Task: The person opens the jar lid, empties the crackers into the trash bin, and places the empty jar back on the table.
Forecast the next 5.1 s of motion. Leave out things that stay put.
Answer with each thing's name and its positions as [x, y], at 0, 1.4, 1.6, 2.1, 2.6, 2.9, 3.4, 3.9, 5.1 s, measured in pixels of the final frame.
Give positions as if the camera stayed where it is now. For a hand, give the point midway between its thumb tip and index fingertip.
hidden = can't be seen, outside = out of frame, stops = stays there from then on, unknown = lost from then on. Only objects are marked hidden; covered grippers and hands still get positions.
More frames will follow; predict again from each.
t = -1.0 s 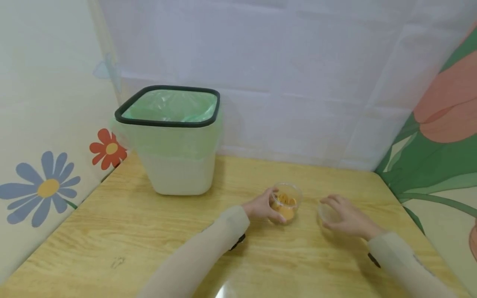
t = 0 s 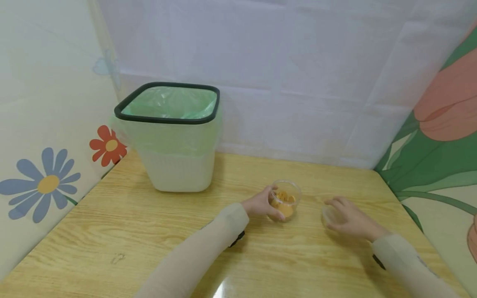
clear plastic jar: [284, 199] [284, 201] [284, 201] [284, 201] [283, 198] [281, 196] [275, 196] [268, 195] [244, 190]
round translucent jar lid: [331, 216] [336, 222] [337, 222] [339, 225] [342, 228] stops
round orange crackers: [283, 204] [283, 205] [283, 205] [283, 205] [285, 202] [282, 202] [276, 202] [269, 201] [246, 196]
left hand: [273, 201] [273, 201] [273, 200] [272, 200] [275, 196] [273, 196] [266, 197] [259, 196] [235, 190]
right hand: [317, 214] [321, 220] [323, 219] [329, 220] [332, 217] [330, 212] [325, 204] [318, 199] [306, 188]

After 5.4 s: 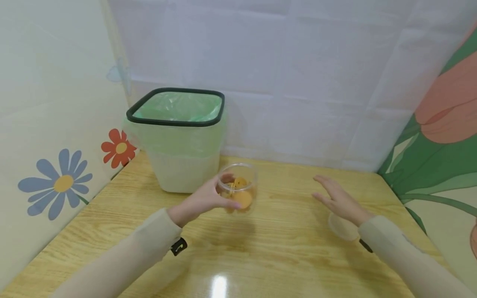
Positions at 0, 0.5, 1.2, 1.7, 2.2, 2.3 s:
clear plastic jar: [238, 188] [221, 188] [195, 178] [177, 171] [162, 165] [159, 164]
round orange crackers: [240, 194] [225, 194] [200, 185] [183, 177] [169, 173] [166, 171]
left hand: [229, 189] [214, 188] [189, 181] [171, 173] [156, 166] [152, 165]
right hand: [305, 185] [296, 179] [283, 169] [270, 163] [259, 155] [256, 153]

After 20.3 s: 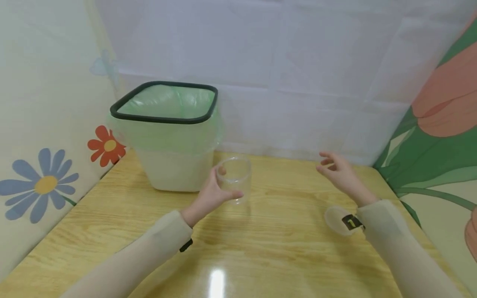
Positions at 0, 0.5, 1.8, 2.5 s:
clear plastic jar: [235, 179] [238, 184] [243, 188] [241, 188]
left hand: [224, 179] [228, 183] [232, 186] [227, 189]
right hand: [310, 159] [313, 165] [314, 179] [311, 181]

